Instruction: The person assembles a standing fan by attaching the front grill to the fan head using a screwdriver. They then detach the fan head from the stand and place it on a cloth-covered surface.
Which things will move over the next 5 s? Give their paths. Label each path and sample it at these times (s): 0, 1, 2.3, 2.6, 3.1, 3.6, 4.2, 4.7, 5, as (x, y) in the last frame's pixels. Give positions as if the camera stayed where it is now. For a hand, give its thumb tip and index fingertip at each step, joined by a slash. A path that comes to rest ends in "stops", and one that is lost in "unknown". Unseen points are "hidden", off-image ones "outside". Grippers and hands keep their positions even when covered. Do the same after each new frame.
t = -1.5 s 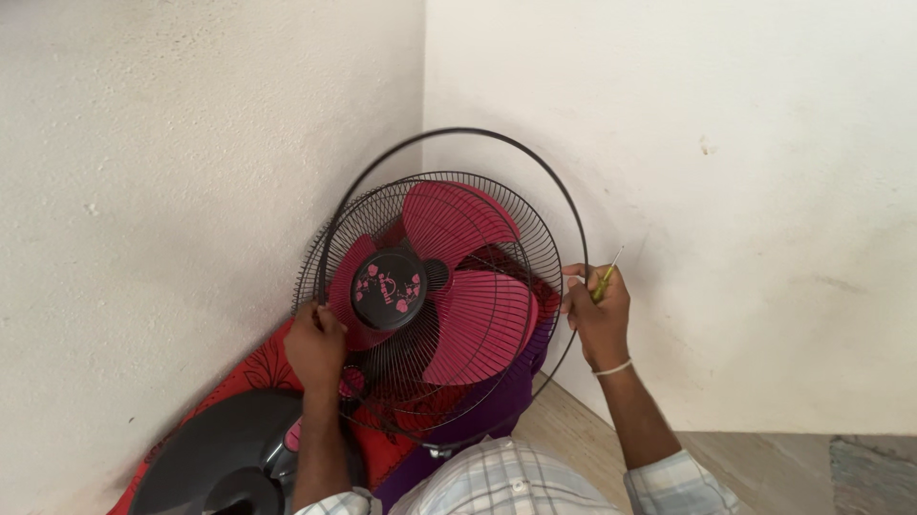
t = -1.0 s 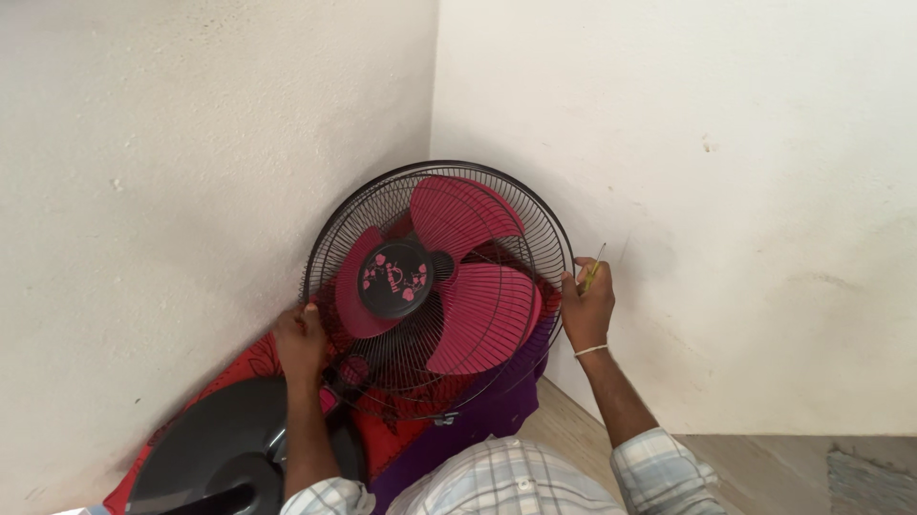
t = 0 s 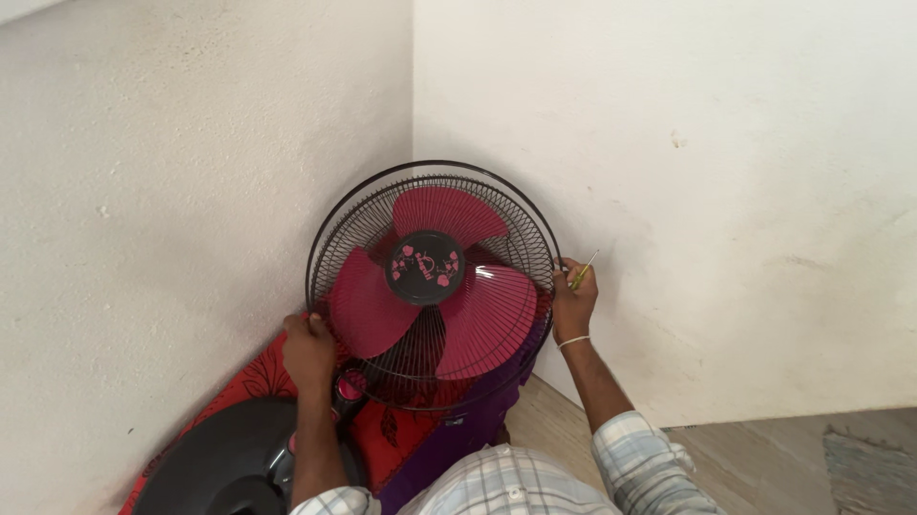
yellow-handled screwdriver: (583, 272) (586, 269) (578, 261) (575, 258) (576, 257) (571, 244) (584, 259) (583, 264) (579, 271)
left hand: (317, 316)/(304, 324) (309, 328)/(301, 338) (302, 324)/(316, 309) (302, 325)/(319, 313) (300, 327)/(318, 313) (301, 321)/(318, 306) (306, 316)/(308, 292) (298, 307)/(307, 293) (327, 311)/(313, 290)
right hand: (556, 270)/(568, 277) (560, 267)/(572, 274) (553, 263)/(565, 270) (551, 258)/(563, 266) (551, 257)/(564, 263) (555, 248)/(562, 251) (560, 262)/(572, 263) (557, 265)/(570, 269) (566, 267)/(568, 261)

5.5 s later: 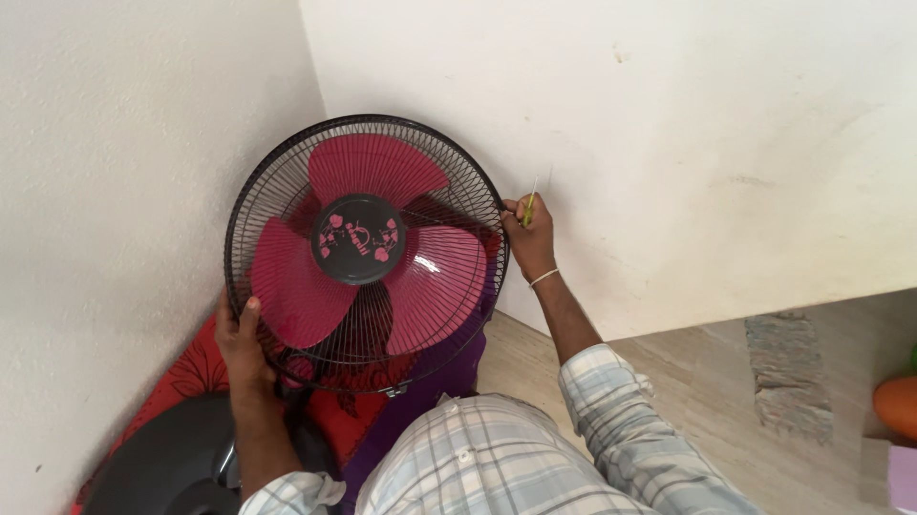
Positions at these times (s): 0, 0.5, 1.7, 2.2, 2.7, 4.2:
fan head with pink blades and black wire grill: (362, 246) (368, 246) (374, 249) (376, 250) (375, 254) (385, 261)
black fan grill rim ring: (367, 253) (372, 255) (382, 262) (383, 262) (383, 267) (392, 270)
yellow-handled screwdriver: (530, 205) (535, 208) (537, 219) (537, 216) (424, 108) (365, 100)
right hand: (504, 214)/(518, 215) (506, 214)/(520, 218) (510, 223)/(525, 227) (514, 214)/(525, 224) (413, 132)/(417, 116) (361, 131)/(377, 119)

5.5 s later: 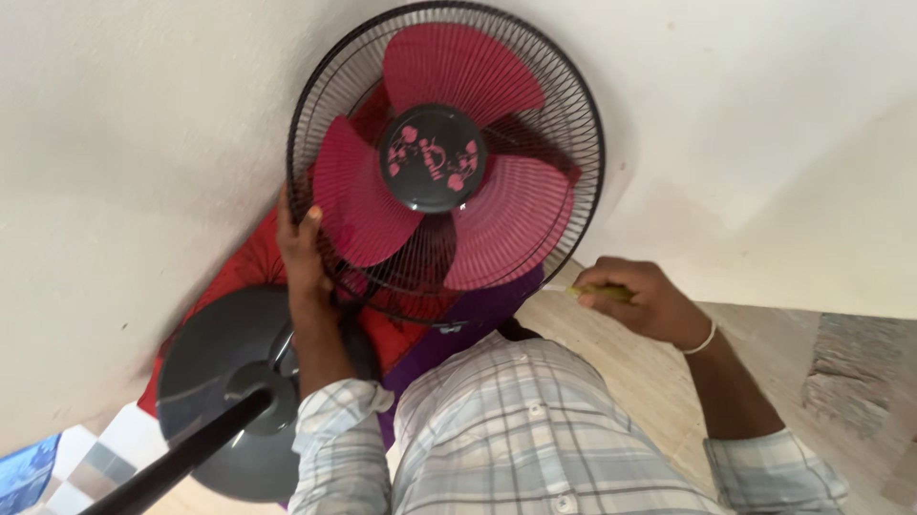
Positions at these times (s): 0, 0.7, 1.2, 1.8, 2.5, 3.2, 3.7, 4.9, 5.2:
yellow-handled screwdriver: (593, 290) (515, 321) (507, 318) stops
right hand: (585, 302)/(581, 294) (523, 333)/(523, 316) (510, 331)/(512, 315) (518, 326)/(517, 308) (514, 324)/(512, 306) (518, 321)/(521, 304) (523, 314)/(521, 303) (523, 322)/(531, 309) (524, 321)/(532, 315)

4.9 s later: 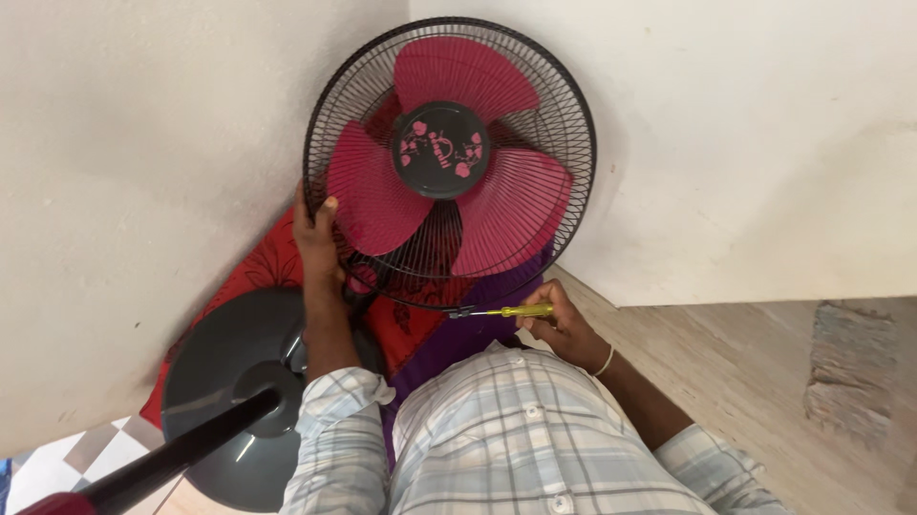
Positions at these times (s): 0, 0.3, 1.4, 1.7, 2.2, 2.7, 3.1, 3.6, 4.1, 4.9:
yellow-handled screwdriver: (513, 310) (512, 311) (503, 316) (506, 315) (502, 319) (502, 316) (497, 311) (499, 299) stops
right hand: (524, 319)/(531, 307) (525, 318)/(532, 312) (515, 312)/(521, 321) (517, 318)/(524, 313) (508, 329)/(517, 312) (510, 309)/(515, 318) (512, 316)/(513, 306) (511, 297)/(512, 302) (512, 288)/(501, 291) (518, 289)/(522, 321)

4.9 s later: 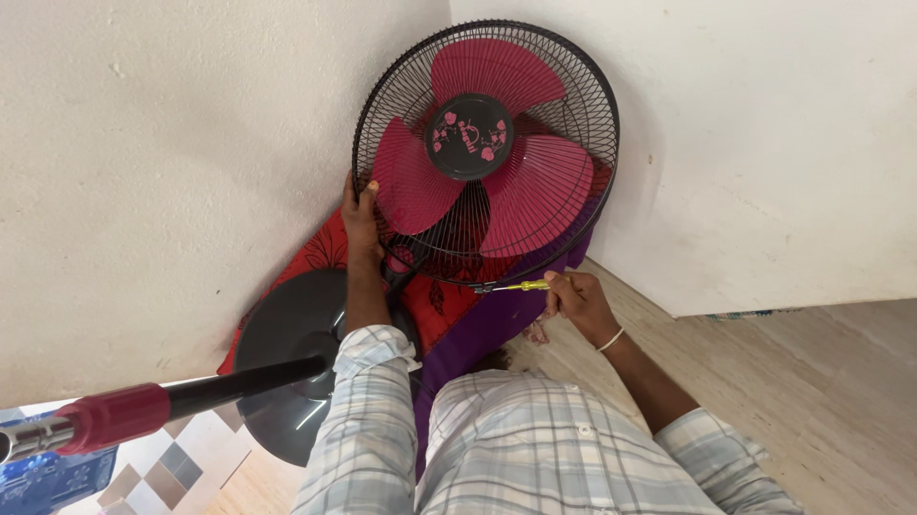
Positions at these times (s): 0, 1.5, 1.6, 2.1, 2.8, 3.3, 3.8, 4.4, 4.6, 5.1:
black fan grill rim ring: (486, 153) (473, 167) (469, 165) (473, 166) (476, 170) (477, 171) (484, 165) (495, 147) stops
yellow-handled screwdriver: (529, 286) (618, 273) (617, 264) (601, 225) (607, 228) (608, 232) (581, 279) (576, 279) (576, 277) (569, 285)
right hand: (547, 275)/(551, 307) (626, 222)/(622, 237) (614, 211)/(607, 217) (589, 205)/(588, 207) (592, 212)/(590, 209) (591, 218)/(589, 208) (588, 234)/(597, 210) (556, 260)/(590, 225) (553, 262)/(589, 227) (548, 261)/(586, 226)

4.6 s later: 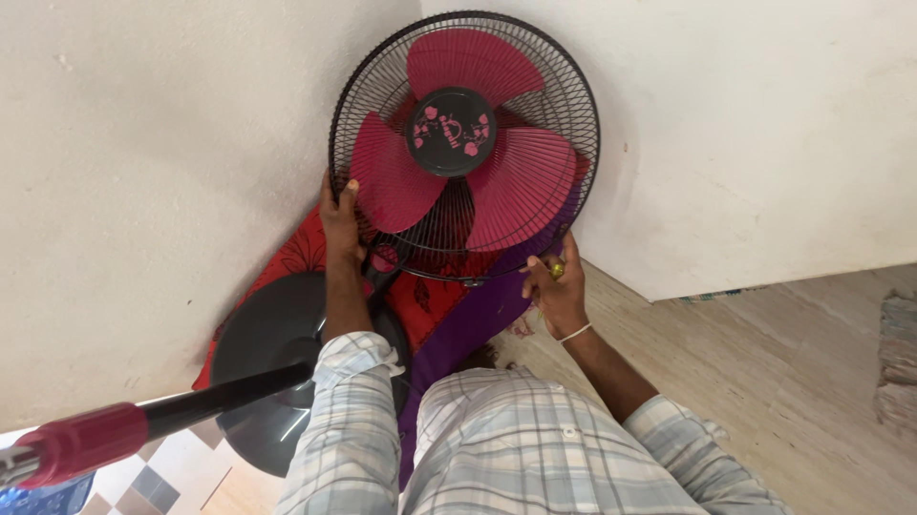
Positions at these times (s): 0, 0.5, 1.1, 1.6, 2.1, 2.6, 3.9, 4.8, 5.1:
fan head with pink blades and black wire grill: (458, 140) (461, 143) (465, 139) (464, 137) (461, 136) (459, 134) (465, 128) (464, 122) (471, 123)
yellow-handled screwdriver: (553, 275) (547, 283) (531, 297) (527, 298) (525, 294) (526, 291) (534, 286) (554, 274) (563, 264)
left hand: (354, 180)/(334, 164) (357, 183)/(335, 164) (360, 180)/(330, 166) (342, 204)/(334, 188) (406, 258)/(343, 226) (415, 261)/(347, 230) (401, 247)/(362, 223) (377, 226)/(362, 214) (380, 222)/(374, 206)
right hand: (530, 261)/(563, 224) (524, 260)/(560, 224) (510, 271)/(551, 231) (507, 269)/(547, 231) (505, 266)/(545, 227) (505, 266)/(547, 226) (520, 254)/(548, 222) (557, 223)/(566, 217) (569, 214)/(574, 210)

